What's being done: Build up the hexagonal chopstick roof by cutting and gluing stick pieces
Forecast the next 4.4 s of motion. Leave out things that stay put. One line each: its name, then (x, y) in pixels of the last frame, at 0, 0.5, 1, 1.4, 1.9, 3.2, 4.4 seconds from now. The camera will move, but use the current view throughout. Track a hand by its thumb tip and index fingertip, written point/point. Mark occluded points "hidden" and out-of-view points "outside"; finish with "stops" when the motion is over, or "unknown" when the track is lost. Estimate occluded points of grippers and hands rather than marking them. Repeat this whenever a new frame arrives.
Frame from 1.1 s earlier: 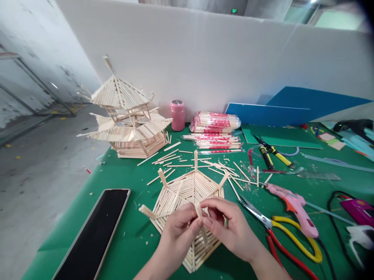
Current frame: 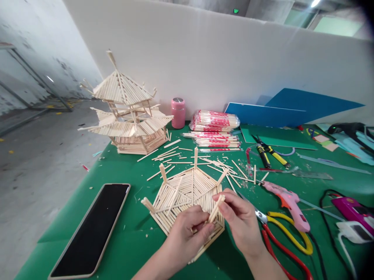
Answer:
short bundle of wooden chopstick pieces: (215, 212) (224, 211) (234, 210) (230, 207) (227, 218) hidden (206, 228)
left hand: (216, 223)/(208, 242) (207, 211)/(224, 235) (227, 223)/(247, 241) (222, 231)/(223, 215) (225, 226)/(235, 226) (216, 251)/(220, 243) (215, 239)/(216, 238)
right hand: (220, 205)/(215, 200) (235, 187)/(228, 186) (231, 189)/(226, 192) (245, 190)/(239, 191) (226, 224)/(222, 217) (221, 250)/(234, 266) (295, 241)/(292, 229)

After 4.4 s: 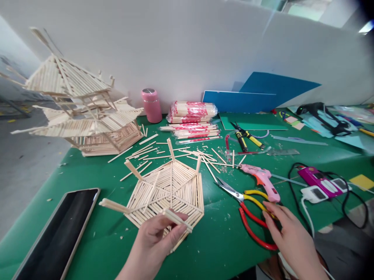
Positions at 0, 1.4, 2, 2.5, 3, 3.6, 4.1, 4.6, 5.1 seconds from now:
short bundle of wooden chopstick pieces: (177, 220) (170, 222) (173, 224) (111, 230) (181, 215) (191, 202) (195, 199) stops
pink hot glue gun: (261, 177) (270, 167) (275, 160) (310, 150) (264, 202) (241, 208) (244, 215) (243, 218) (243, 221)
left hand: (186, 229)/(188, 228) (178, 228)/(181, 225) (181, 230)/(183, 227) (130, 235)/(133, 228) (186, 224)/(191, 223) (195, 207)/(198, 205) (199, 207)/(202, 206) stops
right hand: (267, 214)/(265, 204) (273, 171)/(273, 176) (275, 167)/(279, 168) (299, 160)/(313, 144) (270, 217)/(274, 222) (249, 228)/(249, 232) (252, 238)/(246, 234) unknown

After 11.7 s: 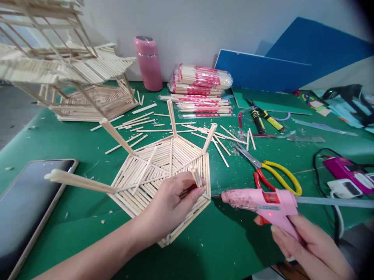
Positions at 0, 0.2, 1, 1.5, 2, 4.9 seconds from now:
short bundle of wooden chopstick pieces: (198, 179) (197, 179) (197, 178) (219, 179) (230, 180) (177, 157)
pink hot glue gun: (269, 205) (278, 180) (277, 152) (287, 161) (287, 161) hidden
left hand: (202, 188)/(206, 193) (203, 189)/(205, 192) (203, 190)/(206, 192) (217, 193)/(220, 202) (201, 193)/(207, 192) (186, 163)/(191, 170)
right hand: (274, 231)/(268, 225) (280, 204)/(273, 203) (286, 160)/(286, 159) (225, 195)/(219, 181) (229, 182)/(224, 181) unknown

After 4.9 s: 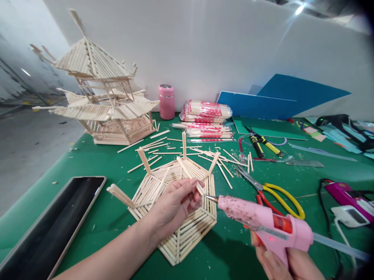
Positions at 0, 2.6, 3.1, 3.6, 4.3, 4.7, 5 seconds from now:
short bundle of wooden chopstick pieces: (191, 177) (194, 180) (208, 179) (236, 193) (229, 203) (228, 205) (227, 206)
left hand: (198, 182)/(202, 188) (202, 186)/(206, 193) (218, 204)/(219, 212) (233, 213)/(227, 229) (209, 223)/(209, 225) (206, 225)/(204, 227) (205, 226)/(203, 228)

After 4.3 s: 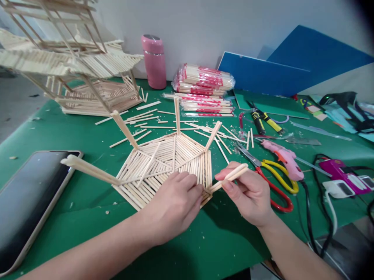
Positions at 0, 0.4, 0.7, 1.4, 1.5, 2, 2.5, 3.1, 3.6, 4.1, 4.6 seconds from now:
short bundle of wooden chopstick pieces: (227, 179) (226, 181) (225, 182) (223, 184) (224, 185) (222, 182) (222, 182) (222, 181) stops
left hand: (203, 199)/(203, 200) (200, 201)/(197, 202) (199, 202)/(196, 203) (199, 201)/(196, 202) (199, 201)/(197, 202) (200, 202)/(196, 203) (201, 202)/(195, 204) (201, 201)/(197, 203) (202, 197)/(200, 201) (201, 198)/(198, 203) (201, 198)/(197, 204)
right hand: (224, 184)/(218, 184) (222, 187)/(216, 186) (221, 189)/(214, 187) (218, 190)/(215, 190) (217, 191)/(214, 191) (218, 188)/(214, 190) (218, 187)/(214, 189) (217, 187)/(214, 191) (216, 187)/(212, 189) (214, 188)/(212, 193) (216, 188)/(213, 192)

